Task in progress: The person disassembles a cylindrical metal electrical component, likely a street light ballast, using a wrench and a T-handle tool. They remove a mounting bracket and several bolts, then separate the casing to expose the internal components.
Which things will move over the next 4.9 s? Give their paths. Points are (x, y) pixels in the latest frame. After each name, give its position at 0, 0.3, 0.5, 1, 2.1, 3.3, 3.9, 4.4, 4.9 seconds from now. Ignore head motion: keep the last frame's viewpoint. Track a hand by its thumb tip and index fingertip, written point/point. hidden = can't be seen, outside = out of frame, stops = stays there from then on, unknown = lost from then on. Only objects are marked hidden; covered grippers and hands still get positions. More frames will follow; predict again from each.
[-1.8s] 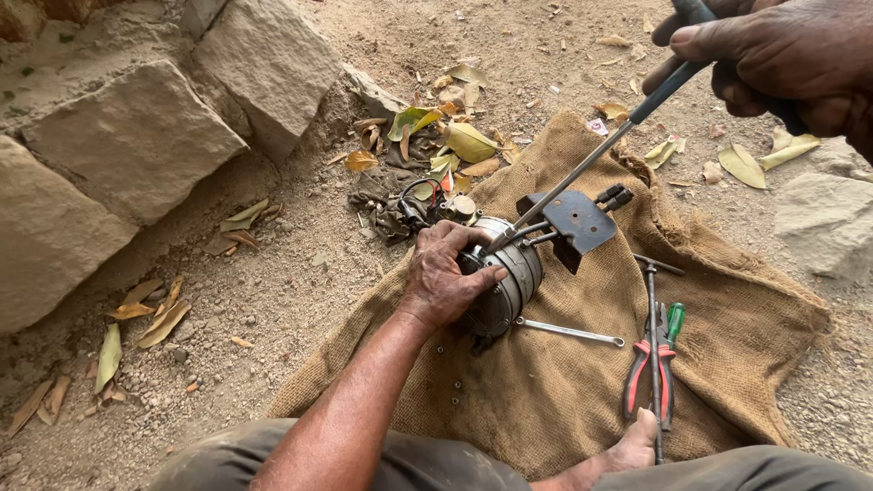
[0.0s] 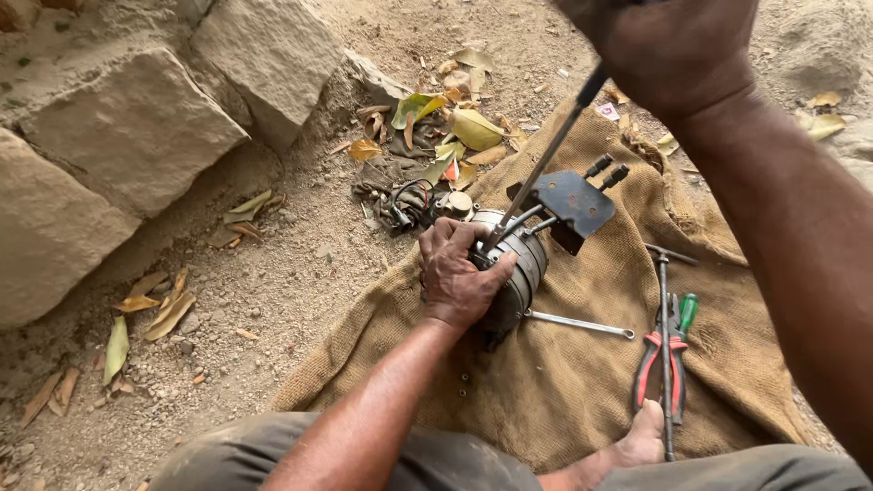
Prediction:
blue T-handle socket wrench: hidden (582, 106) (572, 120) (571, 99) (563, 97) (578, 96) (597, 100) (644, 94) (662, 117)
black mounting bracket with rod: (565, 206) (569, 207) (574, 210) (573, 211) (541, 218) (540, 216) (560, 211) (564, 213) (571, 215)
left hand: (515, 262)/(490, 247) (516, 257)/(490, 237) (515, 262)/(488, 242) (516, 262)/(491, 230) (519, 230)/(495, 225) (525, 226)/(495, 218) (511, 244)/(504, 224) (484, 241)/(499, 238) (496, 234)/(483, 234)

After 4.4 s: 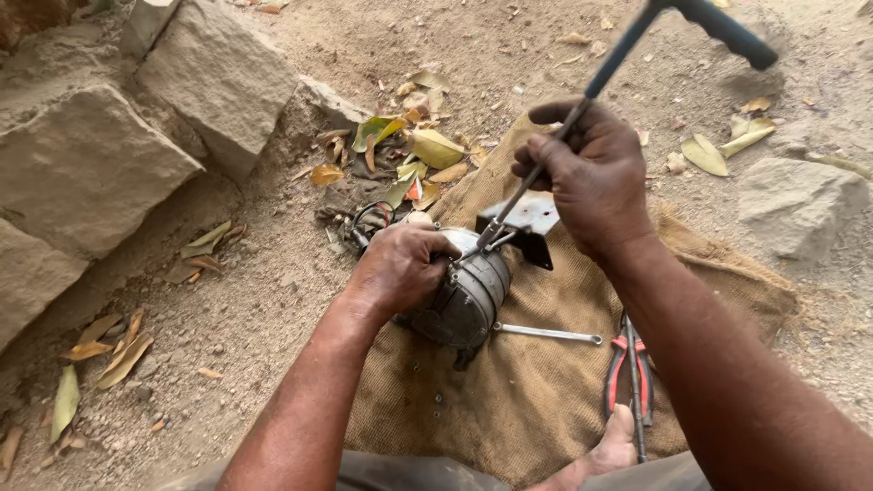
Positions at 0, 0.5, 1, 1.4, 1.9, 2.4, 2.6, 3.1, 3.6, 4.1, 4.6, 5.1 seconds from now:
blue T-handle socket wrench: (580, 109) (601, 129) (591, 137) (558, 120) (564, 123) (568, 124) (566, 127) (600, 132) (546, 147) (568, 122) (559, 142) (551, 161)
left hand: (446, 256)/(460, 252) (457, 248)/(445, 249) stops
right hand: (540, 128)/(535, 112) (561, 143)/(561, 127) (550, 138)/(550, 131) (714, 23)/(576, 66) (722, 20)/(636, 19) (702, 28)/(644, 16) (675, 19)/(621, 22) (599, 57)/(612, 64) outside/(569, 16) (702, 4)/(616, 14) unknown

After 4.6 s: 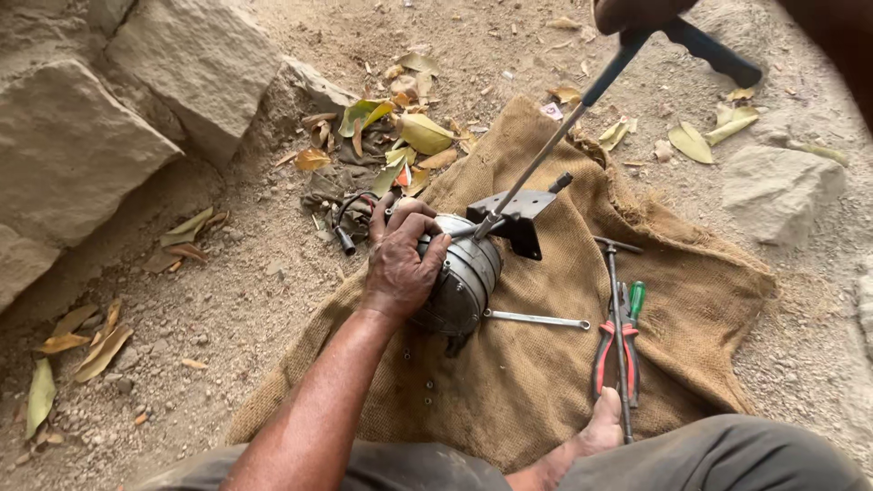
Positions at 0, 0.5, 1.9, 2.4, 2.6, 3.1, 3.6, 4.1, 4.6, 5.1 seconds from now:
blue T-handle socket wrench: (552, 129) (545, 149) (589, 117) (517, 112) (576, 122) (533, 108) (512, 88) (601, 104) (619, 113) (601, 116)
black mounting bracket with rod: (514, 214) (513, 217) (519, 212) (511, 215) (514, 217) (511, 215) (516, 215) (523, 229) (532, 225) (537, 230)

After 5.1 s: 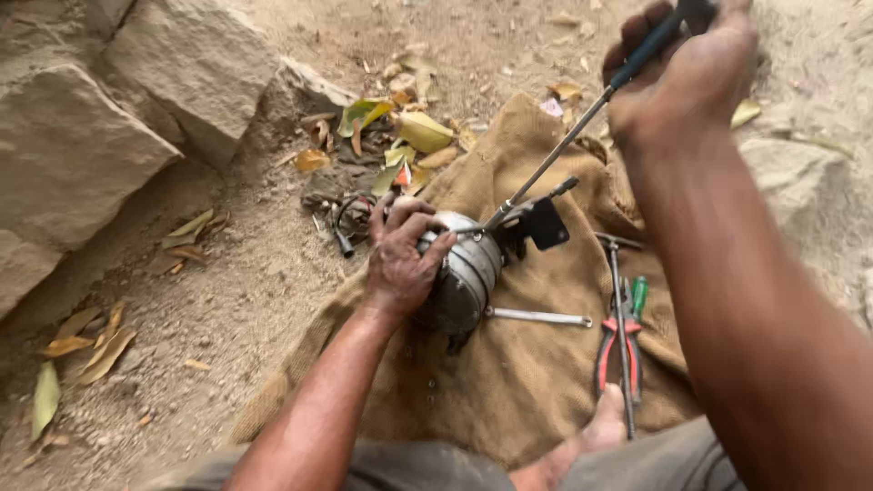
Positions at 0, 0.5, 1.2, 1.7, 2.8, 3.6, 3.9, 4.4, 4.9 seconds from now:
blue T-handle socket wrench: (593, 109) (631, 170) (650, 228) (674, 249) (585, 322) stops
black mounting bracket with rod: (532, 225) (528, 231) (532, 250) (535, 249) (552, 171) (568, 163) stops
left hand: (451, 239)/(440, 231) (451, 234)/(441, 226) (450, 240)/(443, 231) (453, 241)/(441, 233) (519, 138)/(515, 145) (409, 229)/(409, 213) (374, 258)/(372, 252) (377, 315)/(366, 309) (410, 354)/(408, 339)
right hand: outside/(688, 7) (677, 121)/(658, 119) (675, 214)/(677, 211) (692, 238)/(698, 229) (589, 176)/(588, 169) (474, 224)/(473, 225) (508, 217)/(504, 230) (526, 369)/(531, 368) (434, 415)/(427, 379)

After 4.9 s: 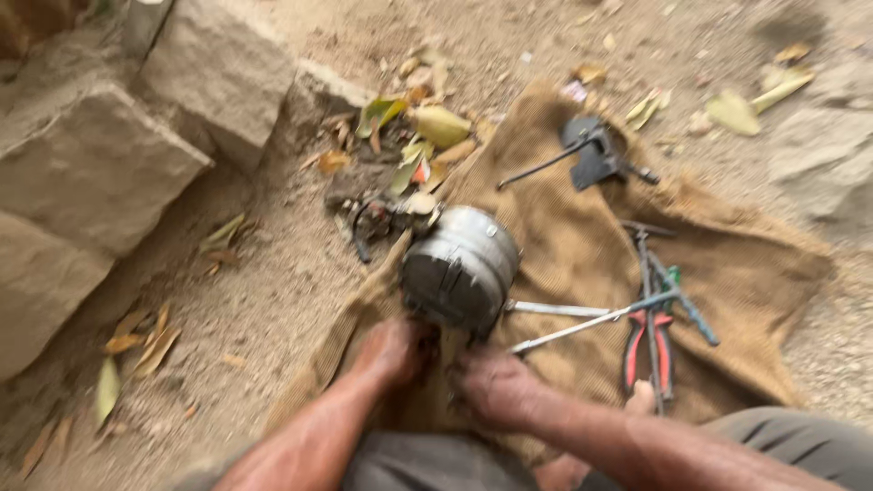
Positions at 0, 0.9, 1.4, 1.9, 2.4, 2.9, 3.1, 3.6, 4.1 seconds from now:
silver ring spanner: (562, 310) (562, 310) (562, 310) (562, 310) (562, 310) (562, 310) (553, 310) (527, 307) hidden
small nuts and washers: hidden hidden (496, 378) (552, 317) (573, 225) (562, 229) stops
left hand: (433, 348)/(432, 333) (429, 358)/(434, 346) (483, 380)/(478, 371) (504, 366)/(492, 363) (461, 263)/(465, 244) (454, 265)/(458, 249) (419, 249)/(424, 236) (412, 216)/(380, 184) (412, 219)/(399, 210)
right hand: (459, 408)/(452, 373) (461, 408)/(464, 393) (492, 362)/(485, 378) (552, 332)/(549, 332) (573, 224)/(570, 209) (595, 306)/(588, 299) (598, 325)/(587, 311) (507, 334)/(535, 251) (498, 306)/(518, 233)

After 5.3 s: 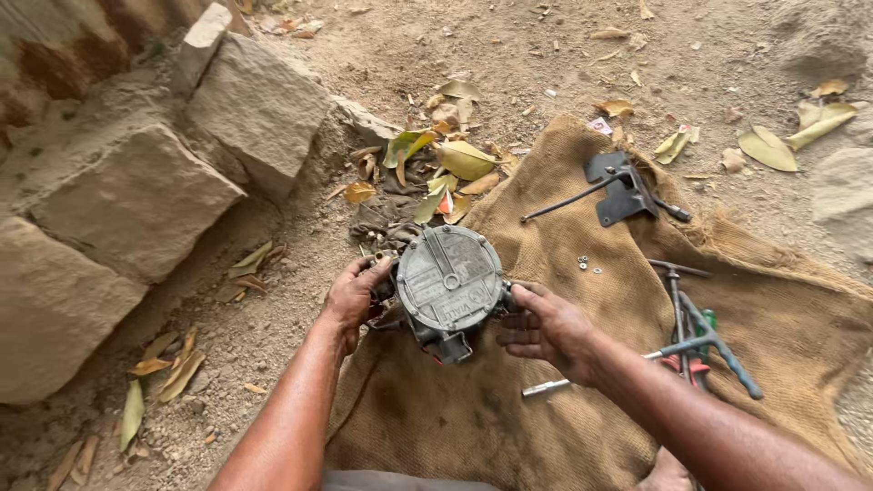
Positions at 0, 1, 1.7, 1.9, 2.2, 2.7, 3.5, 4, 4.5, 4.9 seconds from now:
cylindrical metal component: (449, 282) (482, 291) (490, 285) (496, 279) (495, 273) (493, 273) (500, 273) (499, 272) (506, 269) (501, 275)
silver ring spanner: hidden (557, 349) (613, 258) (589, 261) (579, 218) (533, 203) (515, 205) (504, 206) (470, 324) (508, 342)
left hand: (385, 261)/(374, 260) (462, 338)/(421, 289) (469, 312)/(428, 270) (499, 306)/(444, 259) (514, 299)/(460, 246) (520, 295)/(450, 247) (506, 288)/(456, 259) (507, 286)/(459, 262) (500, 291)/(467, 254) (477, 308)/(452, 254)
right hand: (517, 285)/(508, 286) (584, 358)/(578, 348) (607, 236)/(627, 207) (590, 228)/(576, 229) (571, 225)/(557, 246) (521, 207)/(519, 236) (558, 123)/(533, 154) (595, 59)/(496, 112) (403, 425)/(390, 356) (499, 402)/(522, 355)

